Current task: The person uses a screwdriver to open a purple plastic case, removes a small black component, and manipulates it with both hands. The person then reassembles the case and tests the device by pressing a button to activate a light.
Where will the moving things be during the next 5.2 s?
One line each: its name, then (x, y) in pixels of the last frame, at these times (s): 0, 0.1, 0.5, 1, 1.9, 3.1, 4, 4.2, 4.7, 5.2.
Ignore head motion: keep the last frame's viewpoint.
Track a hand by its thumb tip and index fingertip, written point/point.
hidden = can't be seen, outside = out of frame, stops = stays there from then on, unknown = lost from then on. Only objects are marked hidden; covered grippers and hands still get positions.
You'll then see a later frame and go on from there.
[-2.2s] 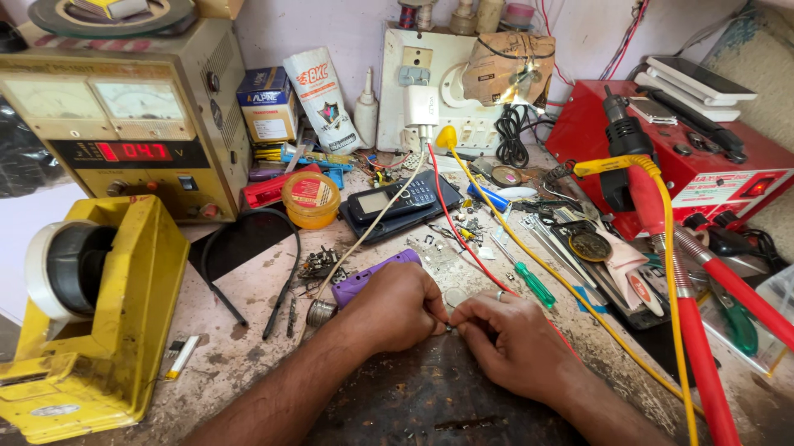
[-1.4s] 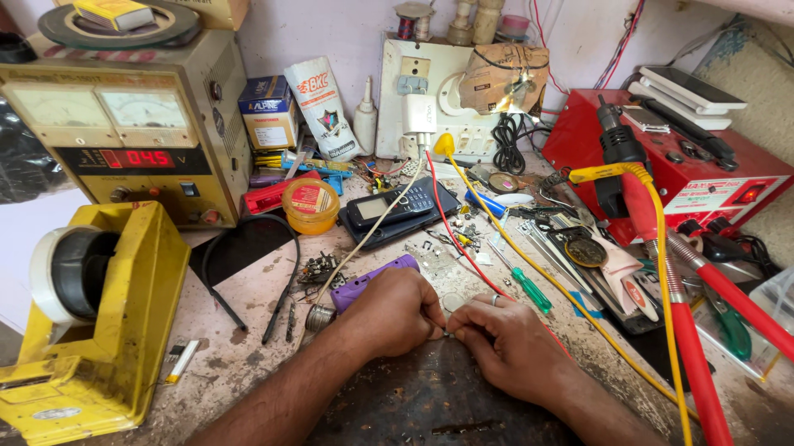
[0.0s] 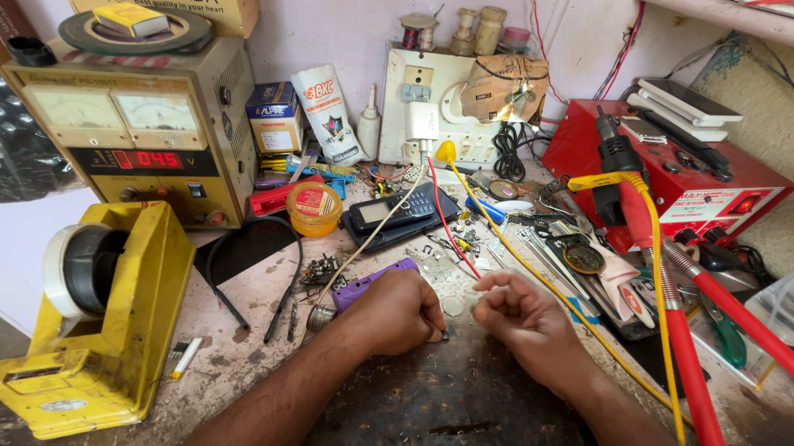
right hand: (477, 313)/(474, 303) (484, 316)/(475, 307) (471, 326)/(467, 315) (456, 328)/(455, 324) (453, 330)/(451, 325) stops

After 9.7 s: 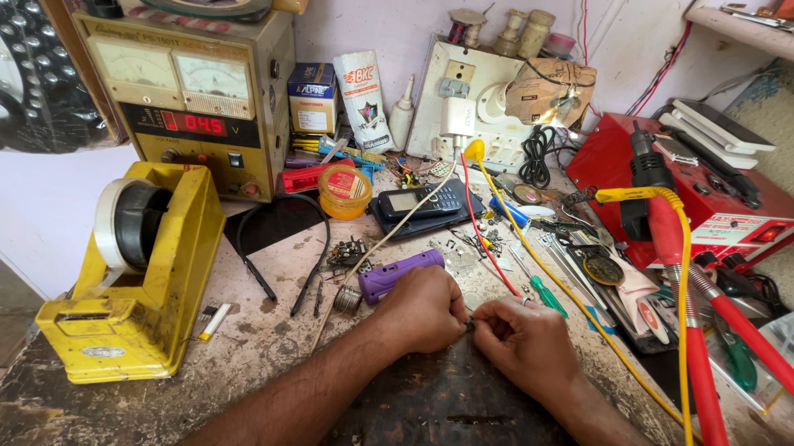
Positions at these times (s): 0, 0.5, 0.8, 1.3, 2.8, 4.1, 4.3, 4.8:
purple plastic case: (401, 274) (401, 274) (401, 274) (401, 274) (401, 274) (466, 258) stops
small black component: (470, 326) (480, 291) (483, 296) (489, 305) (494, 308) (497, 315) stops
tiny metal piece: hidden (503, 288) (501, 292) (493, 303) (518, 280) (483, 253) (478, 252) (476, 255)
left hand: (457, 330)/(457, 326) (476, 297)/(475, 287) (482, 304)/(486, 297) (485, 316)/(486, 311) (494, 322)/(498, 302) (472, 292)/(468, 207) (469, 293)/(461, 206) (469, 295)/(456, 212)
right hand: (481, 326)/(480, 315) (506, 304)/(504, 288) (507, 301)/(509, 293) (498, 307)/(500, 299) (520, 292)/(524, 274) (490, 263)/(491, 245) (488, 262)/(488, 246) (486, 264)/(485, 249)

